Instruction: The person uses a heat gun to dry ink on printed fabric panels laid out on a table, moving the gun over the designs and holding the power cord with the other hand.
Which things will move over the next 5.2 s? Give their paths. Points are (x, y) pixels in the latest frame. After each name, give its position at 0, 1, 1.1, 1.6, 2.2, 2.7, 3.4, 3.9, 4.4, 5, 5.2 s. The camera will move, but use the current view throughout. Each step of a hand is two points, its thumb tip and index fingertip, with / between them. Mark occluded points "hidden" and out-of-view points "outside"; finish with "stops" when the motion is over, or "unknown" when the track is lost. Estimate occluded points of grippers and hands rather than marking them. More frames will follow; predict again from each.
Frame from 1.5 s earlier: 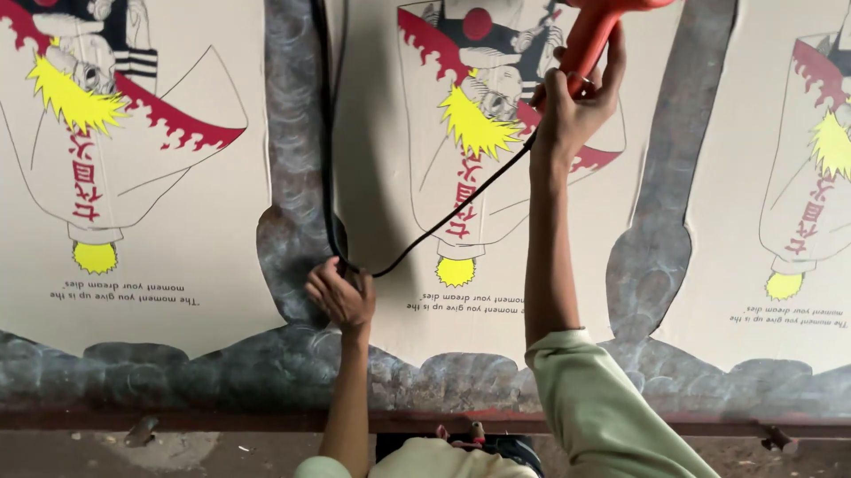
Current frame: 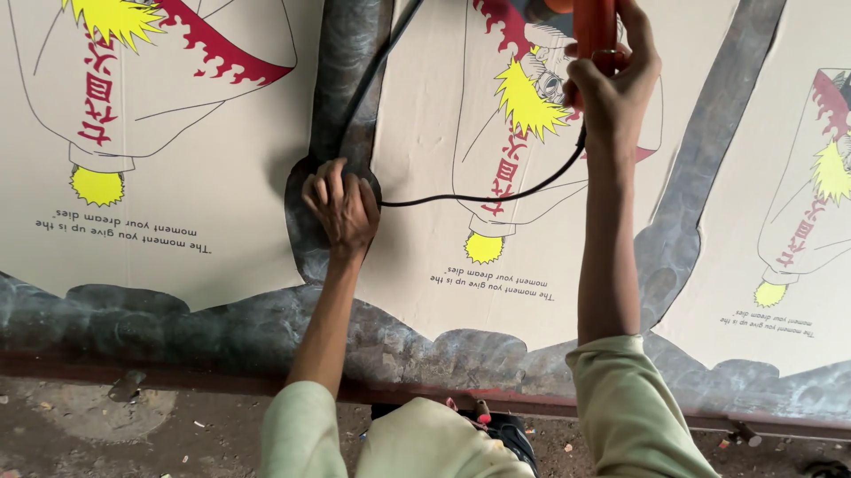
orange heat gun: (593, 19) (515, 239) (513, 256) (634, 81) outside (468, 259) (544, 290) (532, 245) (481, 223) (552, 245) (543, 270)
black power cord: (366, 202) (353, 237) (353, 236) (341, 239) (373, 241) (319, 215) (241, 161) (267, 211) (263, 228) (264, 216) (260, 220)
left hand: (362, 180)/(357, 185) (353, 208)/(354, 218) (354, 214)/(354, 223) (353, 229)/(352, 229) (405, 251)/(387, 248) (348, 210)/(330, 222) (285, 184)/(265, 202) (292, 200)/(276, 217) (292, 220)/(276, 237) (288, 216)/(278, 231) (286, 216)/(273, 233)
right hand: (582, 70)/outside (525, 316)/(536, 255) (526, 329)/(537, 270) (583, 152)/(631, 108) outside (456, 307)/(477, 278) (487, 313)/(541, 303) (482, 287)/(531, 268) (437, 278)/(481, 247) (490, 289)/(543, 272) (478, 309)/(532, 292)

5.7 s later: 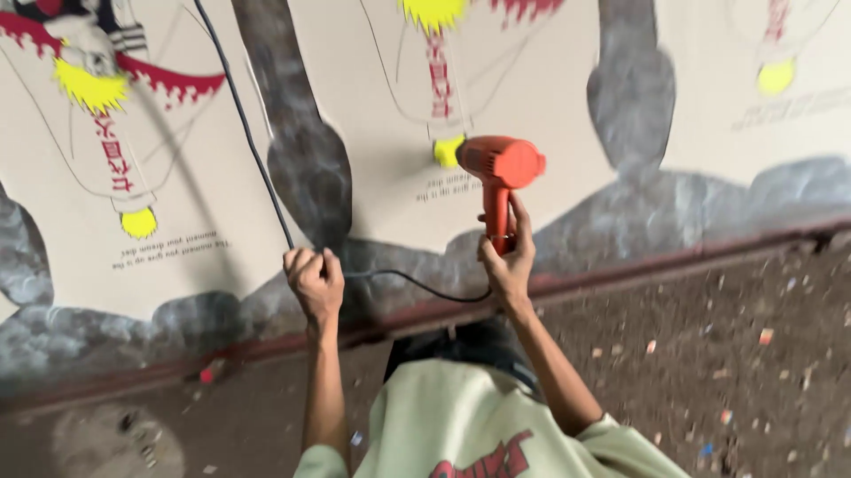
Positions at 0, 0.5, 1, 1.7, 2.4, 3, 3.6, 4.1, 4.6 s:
orange heat gun: (500, 169) (578, 81) outside outside outside outside outside outside outside
black power cord: (312, 268) (321, 259) (329, 202) (342, 191) (344, 194) (341, 195) (335, 183) (340, 193) (335, 204)
left hand: (326, 248)/(325, 267) (337, 246)/(338, 253) (354, 204)/(337, 196) (365, 199)/(347, 184) (362, 197)/(346, 181) (361, 196)/(346, 182) (358, 196)/(344, 176) (361, 196)/(345, 185) (360, 203)/(345, 198)
right hand: (487, 238)/(511, 193) (541, 155)/(584, 109) outside outside outside outside outside outside (424, 27)/outside

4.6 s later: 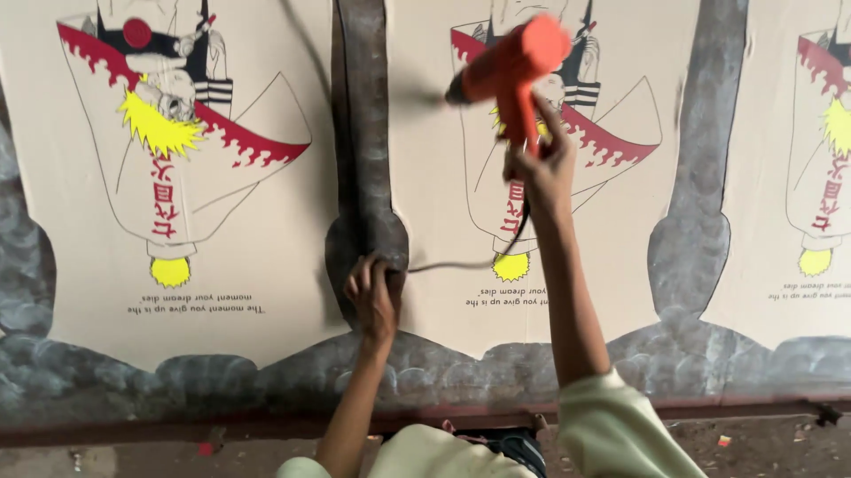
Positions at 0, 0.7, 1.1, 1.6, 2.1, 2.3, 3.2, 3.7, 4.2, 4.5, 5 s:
orange heat gun: (513, 72) (565, 205) (600, 171) (586, 153) (588, 307) (613, 325) (540, 289) (576, 308) (508, 328) (540, 332) (492, 296)
black power cord: (378, 268) (384, 313) (392, 322) (393, 329) (389, 338) (375, 341) (353, 347) (340, 329) (351, 325) (346, 323) (332, 315)
left hand: (402, 273)/(388, 264) (410, 311)/(389, 319) (418, 318)/(398, 332) (420, 323)/(401, 337) (410, 328)/(393, 341) (397, 334)/(379, 347) (375, 339)/(359, 357) (362, 319)/(355, 305) (368, 314)/(355, 292) (364, 311)/(349, 290) (352, 302)/(336, 280)
right hand: (520, 149)/(539, 92) (571, 285)/(582, 228) (579, 244)/(608, 196) (569, 229)/(594, 181) (557, 359)/(589, 327) (572, 367)/(610, 344) (518, 349)/(549, 312) (526, 351)/(571, 331) (485, 388)/(519, 353) (502, 388)/(545, 360) (473, 360)/(505, 321)

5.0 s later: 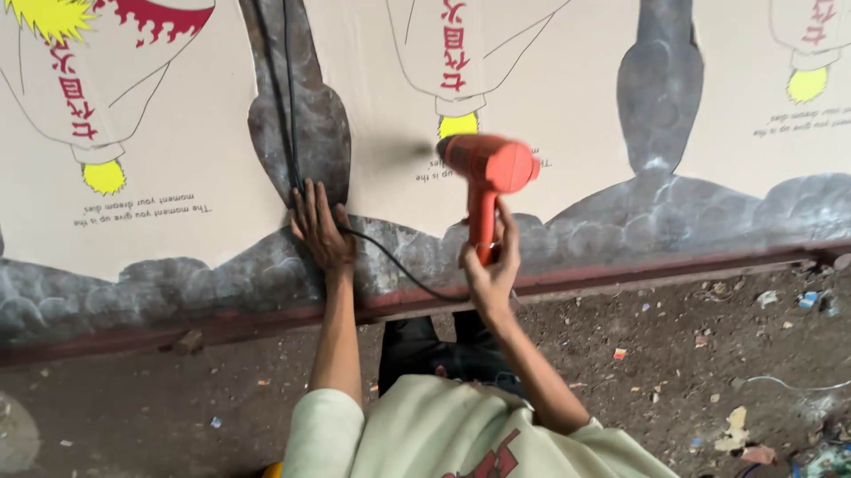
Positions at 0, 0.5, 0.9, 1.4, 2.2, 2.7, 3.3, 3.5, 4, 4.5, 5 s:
orange heat gun: (488, 170) (541, 45) outside outside outside (547, 56) outside outside outside outside (529, 138)
black power cord: (319, 220) (322, 152) (331, 149) (334, 147) (341, 169) (352, 194) (276, 178) (272, 122) (250, 101) (235, 120) (290, 196)
left hand: (338, 204)/(319, 183) (342, 139)/(323, 115) (359, 154)/(331, 128) (360, 166)/(338, 140) (365, 184)/(341, 158) (369, 184)/(357, 185) (306, 163)/(291, 174) (298, 140)/(265, 132) (213, 83)/(223, 54) (196, 100)/(216, 68) (266, 169)/(290, 149)
right hand: (472, 244)/(504, 196) (521, 98)/(562, 39) (539, 14)/outside outside outside (531, 157)/(565, 87) (540, 12)/outside outside (634, 22)/outside outside (527, 217)/(549, 163)

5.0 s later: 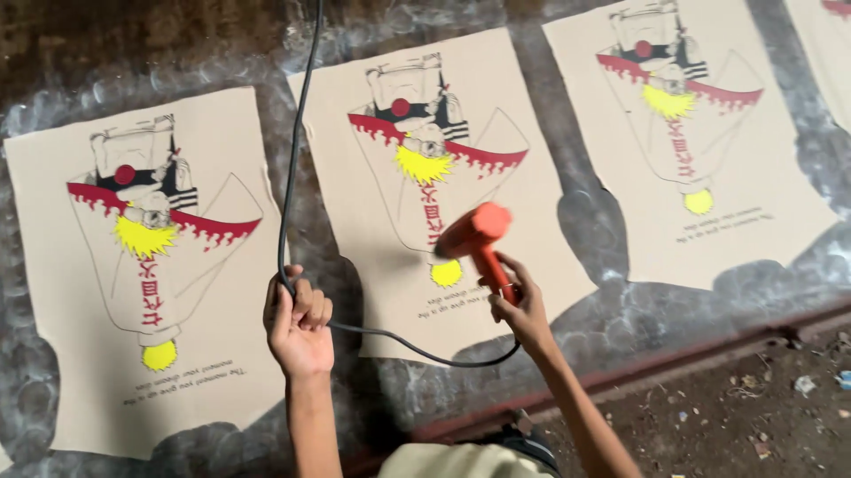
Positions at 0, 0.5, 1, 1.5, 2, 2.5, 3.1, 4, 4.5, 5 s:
orange heat gun: (476, 236) (443, 316) (460, 207) (502, 133) (506, 265) (540, 231) (442, 287) (472, 247) (466, 184) (465, 210)
black power cord: (298, 303) (306, 325) (277, 342) (273, 308) (309, 312) (304, 313) (288, 349) (316, 311) stops
left hand: (280, 285)/(297, 268) (289, 311)/(306, 295) (256, 329)/(277, 299) (252, 301)/(271, 273) (295, 295)/(316, 278) (293, 307)/(305, 302) (275, 334)/(291, 332) (310, 296)/(322, 297) (301, 294)/(313, 293) (301, 296)/(316, 294)
right hand: (493, 297)/(497, 252) (473, 373)/(470, 323) (473, 267)/(479, 224) (491, 186)/(504, 163) (498, 318)/(506, 289) (515, 279)/(541, 254) (451, 343)/(460, 301) (472, 296)/(481, 259) (472, 233)/(478, 198) (465, 261)/(474, 224)

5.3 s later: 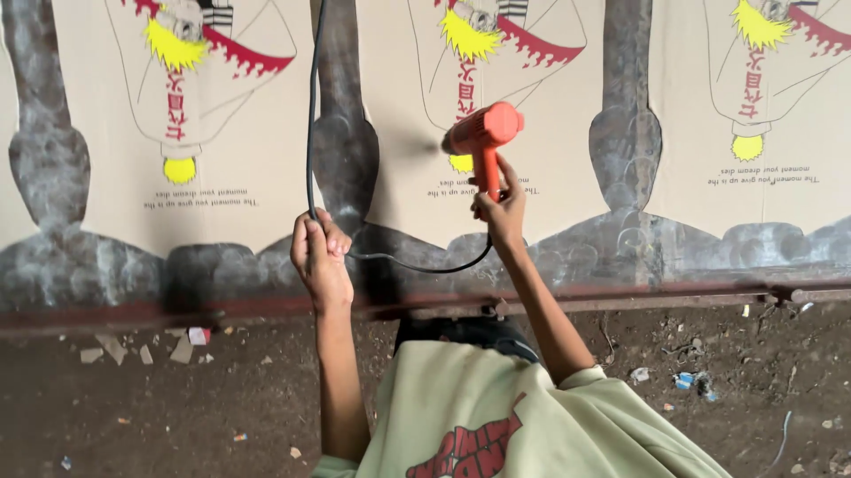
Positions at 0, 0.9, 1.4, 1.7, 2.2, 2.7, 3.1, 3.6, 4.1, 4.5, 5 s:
orange heat gun: (484, 134) (679, 18) outside outside outside outside outside outside outside outside (518, 155)
black power cord: (320, 231) (345, 190) (344, 186) (341, 160) (331, 145) (313, 168) (301, 175) (305, 172) (321, 167) (318, 170) (338, 173)
left hand: (312, 215)/(328, 215) (340, 187)/(347, 172) (327, 164)/(346, 162) (335, 150)/(343, 142) (329, 137)/(334, 129) (312, 163)/(318, 154) (299, 167)/(306, 158) (305, 168)/(311, 159) (325, 165)/(329, 157) (317, 164)/(325, 155) (337, 159)/(348, 153)
right hand: (486, 195)/(501, 152) (633, 71)/(677, 41) (623, 54)/(659, 1) outside outside outside outside outside outside outside (542, 214)/(545, 163)

